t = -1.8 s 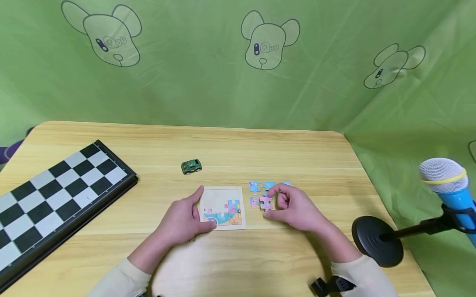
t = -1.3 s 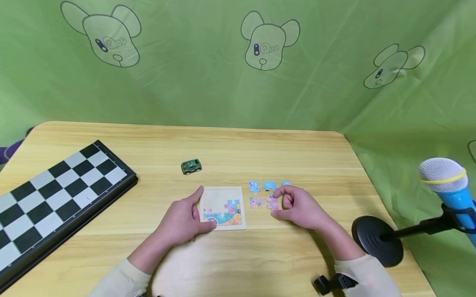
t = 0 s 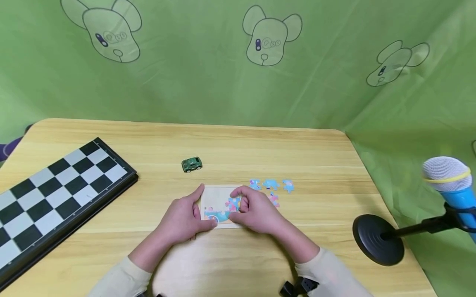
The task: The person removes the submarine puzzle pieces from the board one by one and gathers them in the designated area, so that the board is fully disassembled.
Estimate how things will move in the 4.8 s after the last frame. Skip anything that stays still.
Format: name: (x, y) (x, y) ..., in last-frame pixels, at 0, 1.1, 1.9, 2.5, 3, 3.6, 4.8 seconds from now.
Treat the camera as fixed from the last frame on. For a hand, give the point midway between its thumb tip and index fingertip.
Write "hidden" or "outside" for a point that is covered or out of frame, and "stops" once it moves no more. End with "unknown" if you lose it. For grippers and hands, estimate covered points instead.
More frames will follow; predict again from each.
blue and pink puzzle piece: (234, 204) (235, 204) (232, 208) (254, 204) (281, 202) (290, 201) hidden
right hand: (242, 206) (243, 208) (248, 209) (271, 207) (296, 203) (305, 202) (266, 203)

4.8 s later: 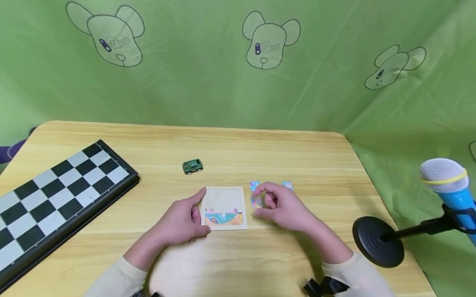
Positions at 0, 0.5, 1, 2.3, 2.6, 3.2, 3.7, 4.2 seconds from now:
teal and orange corner puzzle piece: (212, 219) (212, 219) (212, 218) (209, 217) (209, 217) (219, 216) (252, 216) (259, 221)
right hand: (266, 204) (236, 212) (226, 215) (225, 216) (224, 217) (235, 217) (265, 218) (274, 223)

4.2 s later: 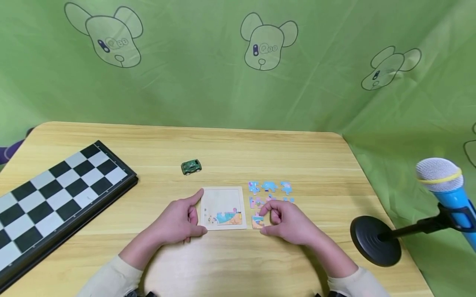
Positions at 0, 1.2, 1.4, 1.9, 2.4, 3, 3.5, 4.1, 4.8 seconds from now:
teal edge puzzle piece: (224, 218) (224, 217) (224, 217) (225, 217) (224, 219) (241, 217) (266, 217) (275, 221) (275, 221)
right hand: (272, 223) (237, 219) (236, 220) (238, 220) (238, 221) (256, 219) (279, 219) (288, 222) (286, 219)

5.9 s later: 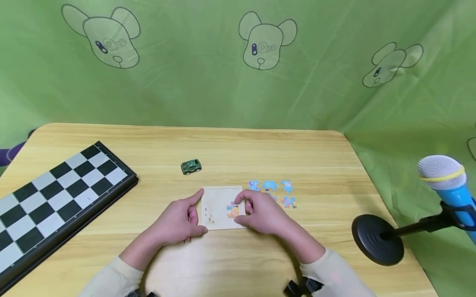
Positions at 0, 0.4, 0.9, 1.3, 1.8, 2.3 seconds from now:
orange corner puzzle piece: (233, 211) (233, 213) (250, 214) (269, 212) (285, 214) (294, 218)
right hand: (247, 211) (246, 213) (263, 215) (281, 212) (297, 213) (306, 218)

